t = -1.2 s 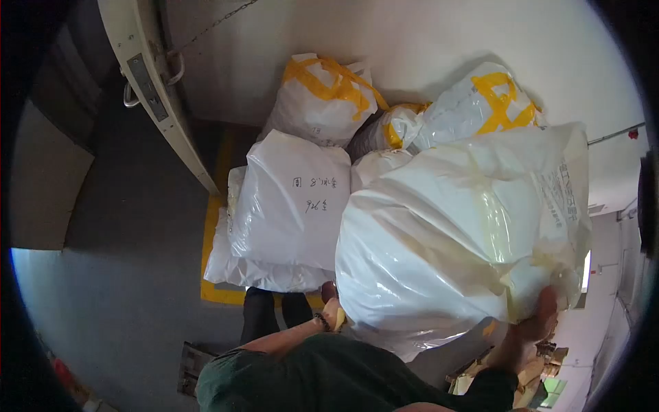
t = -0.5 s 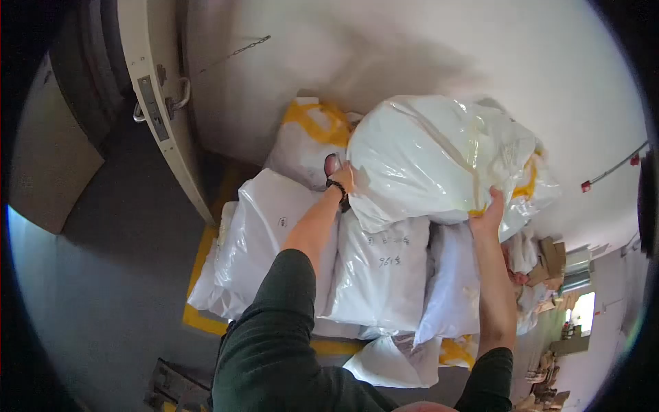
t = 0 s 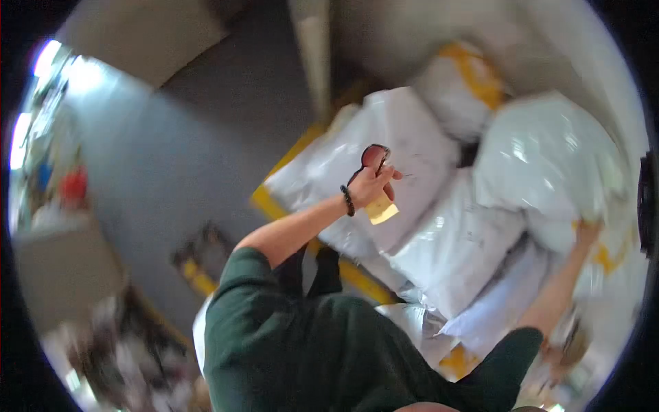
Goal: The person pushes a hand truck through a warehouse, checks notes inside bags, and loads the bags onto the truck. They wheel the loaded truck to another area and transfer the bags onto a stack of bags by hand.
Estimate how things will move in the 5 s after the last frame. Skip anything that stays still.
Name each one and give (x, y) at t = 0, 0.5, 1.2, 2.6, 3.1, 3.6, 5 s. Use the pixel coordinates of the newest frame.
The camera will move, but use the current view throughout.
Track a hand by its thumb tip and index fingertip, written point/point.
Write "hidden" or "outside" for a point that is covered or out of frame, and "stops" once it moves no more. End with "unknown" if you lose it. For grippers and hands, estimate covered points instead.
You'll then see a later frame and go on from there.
white printed sack with yellow tape: (201, 330) (201, 330) (205, 358) (170, 363) (533, 274) (544, 185) (538, 149)
sunglasses and yellow notepad: (378, 182) (244, 284) (242, 398) (132, 395) hidden hidden (258, 123)
left hand: (391, 169)/(396, 180) (236, 278)/(244, 277) (234, 394)/(242, 396) (124, 382)/(118, 374) unknown
right hand: (583, 217)/(596, 212) (459, 230)/(455, 230) (207, 339)/(199, 335) (206, 387)/(206, 378) (610, 263)/(623, 259) (576, 199)/(586, 193) (542, 109)/(567, 117)

